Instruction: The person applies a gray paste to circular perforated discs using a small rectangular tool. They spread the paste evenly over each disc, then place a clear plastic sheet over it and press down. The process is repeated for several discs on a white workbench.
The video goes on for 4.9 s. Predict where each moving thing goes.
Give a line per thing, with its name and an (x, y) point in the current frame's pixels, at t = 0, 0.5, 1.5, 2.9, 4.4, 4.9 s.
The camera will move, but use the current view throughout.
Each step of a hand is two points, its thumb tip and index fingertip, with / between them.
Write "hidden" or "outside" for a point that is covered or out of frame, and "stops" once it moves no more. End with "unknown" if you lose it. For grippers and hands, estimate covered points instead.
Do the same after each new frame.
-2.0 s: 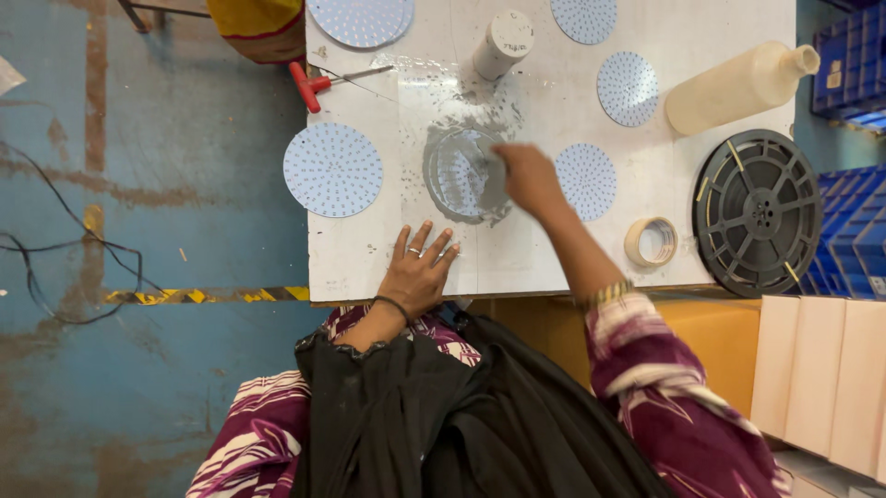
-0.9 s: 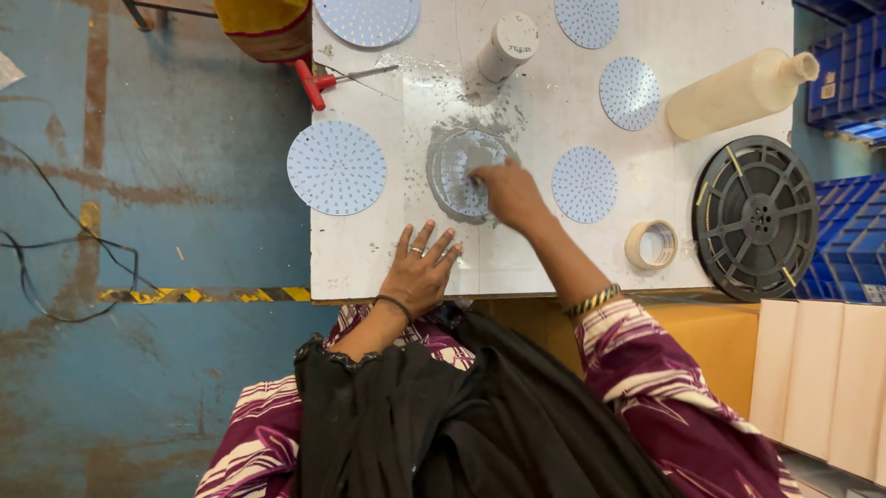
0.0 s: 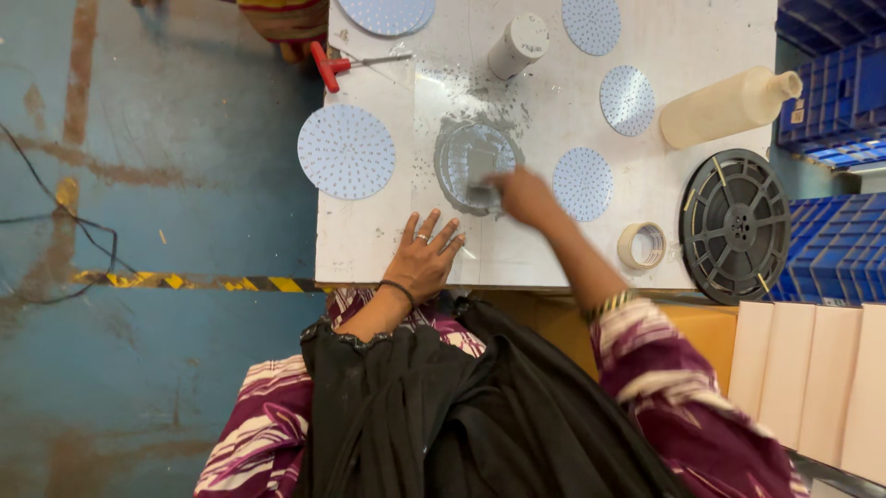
small dark rectangular scraper: (479, 192) (478, 202) (510, 212) (459, 140) (438, 183) (494, 122)
right hand: (505, 186)/(481, 176) (503, 199)/(475, 191) (524, 212)/(498, 212) (483, 134)/(458, 146) (455, 183)/(437, 178) (508, 138)/(489, 126)

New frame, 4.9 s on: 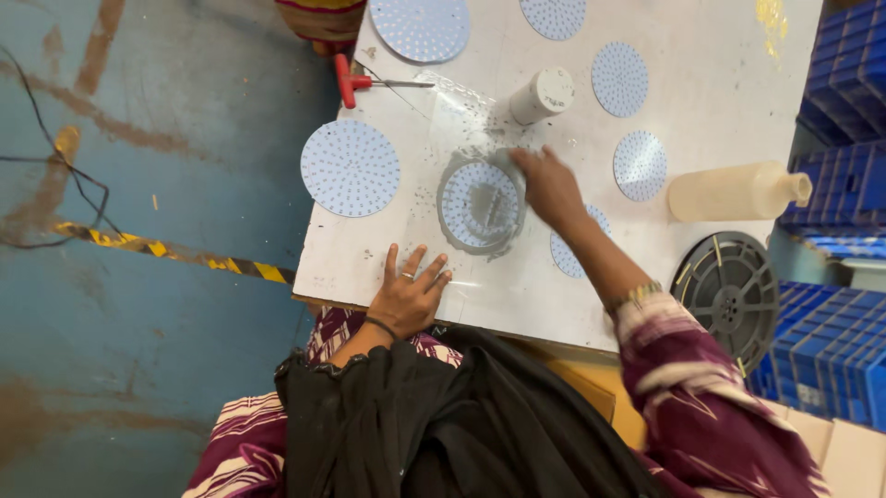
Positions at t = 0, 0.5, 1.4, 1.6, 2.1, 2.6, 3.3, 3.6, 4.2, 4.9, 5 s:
small dark rectangular scraper: (514, 160) (479, 167) (507, 183) (512, 230) (497, 185) (515, 201) (545, 158) (542, 125) (527, 145) stops
light blue perforated disc: (480, 203) (480, 203) (480, 203) (480, 203) (480, 203) (480, 203) (480, 203) (480, 203) (480, 203) (460, 301) (461, 310)
clear plastic sheet: (478, 209) (478, 209) (478, 209) (478, 209) (478, 209) (478, 209) (478, 209) (478, 209) (487, 170) (488, 195) (486, 202)
left hand: (436, 292)/(446, 273) (436, 288)/(445, 270) (437, 287)/(447, 268) (439, 286)/(448, 267) (439, 287)/(448, 268) (438, 288)/(448, 269) (440, 283)/(446, 267) (435, 283)/(443, 267) (493, 217)/(492, 210) (475, 239)/(476, 236) (471, 246)/(471, 243)
right hand: (526, 178)/(508, 164) (500, 177)/(468, 165) (516, 181)/(496, 183) (533, 229)/(509, 223) (511, 179)/(478, 180) (530, 203)/(501, 199) (539, 163)/(557, 101) (524, 132)/(572, 75) (511, 245)/(505, 227) (471, 277)/(476, 260) (497, 311)/(508, 298)

